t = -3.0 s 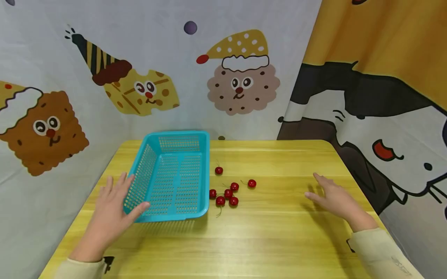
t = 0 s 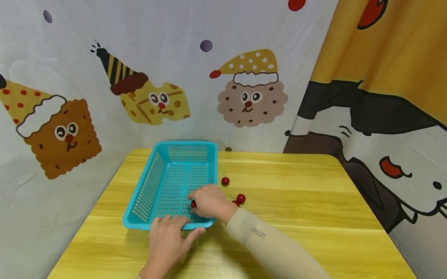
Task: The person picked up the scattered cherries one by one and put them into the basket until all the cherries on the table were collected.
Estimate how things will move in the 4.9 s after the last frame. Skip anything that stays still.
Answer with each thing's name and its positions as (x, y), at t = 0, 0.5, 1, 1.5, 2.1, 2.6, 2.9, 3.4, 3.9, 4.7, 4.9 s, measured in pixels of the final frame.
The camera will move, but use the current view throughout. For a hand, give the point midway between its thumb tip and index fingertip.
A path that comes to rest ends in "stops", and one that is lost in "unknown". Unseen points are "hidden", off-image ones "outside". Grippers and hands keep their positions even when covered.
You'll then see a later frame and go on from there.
red cherry: (241, 198) (241, 198) (241, 198) (241, 198) hidden hidden hidden (247, 200) (232, 179) (187, 194) (188, 196)
right hand: (189, 206) (190, 205) (189, 205) (188, 203) (212, 179) (232, 200) (238, 202) (244, 204) (227, 182) (184, 200) (185, 201)

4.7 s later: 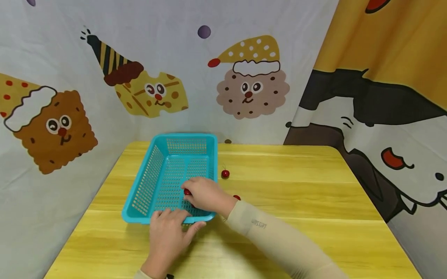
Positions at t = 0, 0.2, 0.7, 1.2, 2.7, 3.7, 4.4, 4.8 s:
red cherry: (187, 191) (189, 193) (189, 196) (155, 211) stops
right hand: (184, 194) (185, 195) (185, 196) (185, 196) (204, 182) (233, 211) (234, 210) (234, 206)

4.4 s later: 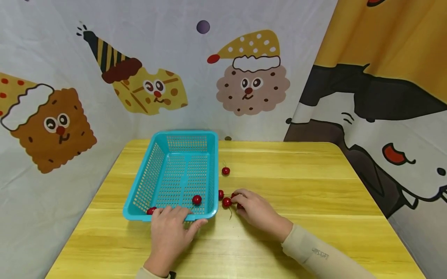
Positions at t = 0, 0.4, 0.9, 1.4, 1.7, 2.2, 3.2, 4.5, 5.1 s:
red cherry: (240, 206) (238, 202) (214, 176) (197, 180) (197, 182) (196, 182) (196, 182) (199, 186) (199, 186)
right hand: (235, 207) (235, 203) (208, 177) (191, 179) (191, 181) (192, 181) (191, 182) (248, 183) (255, 201)

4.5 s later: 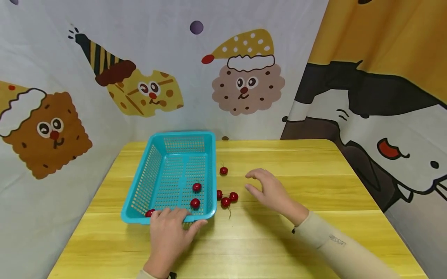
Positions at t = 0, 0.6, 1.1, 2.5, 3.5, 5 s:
red cherry: (233, 197) (233, 197) (233, 197) (237, 190) hidden (192, 199)
right hand: (246, 183) (253, 200) (250, 211) (233, 191) (197, 193) (188, 202)

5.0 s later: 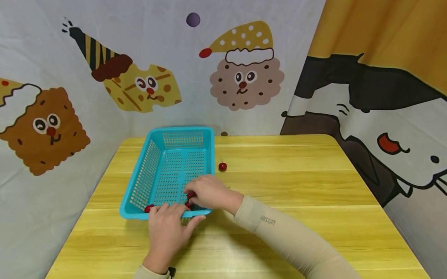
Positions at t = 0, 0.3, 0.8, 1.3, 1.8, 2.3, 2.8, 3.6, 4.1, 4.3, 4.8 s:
red cherry: (225, 198) (225, 198) (225, 198) (225, 198) (225, 198) (225, 198) (225, 198) (224, 197) (236, 183) (226, 172) (215, 180)
right hand: (187, 199) (187, 198) (186, 196) (187, 196) (186, 195) (211, 175) (233, 178) (225, 199) (237, 185) (227, 175) (202, 175)

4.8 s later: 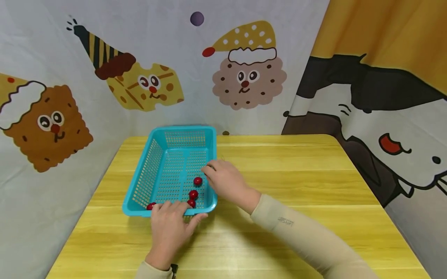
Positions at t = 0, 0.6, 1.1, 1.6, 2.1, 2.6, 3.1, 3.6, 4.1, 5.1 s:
red cherry: (217, 178) (203, 188) (203, 188) (203, 188) (203, 188) hidden hidden hidden hidden hidden
red cherry: hidden hidden hidden (219, 194) (227, 156) (191, 178) (191, 184) (190, 181) hidden hidden
right hand: (205, 173) (206, 173) (219, 187) (217, 196) (221, 159) (186, 180) (190, 186) stops

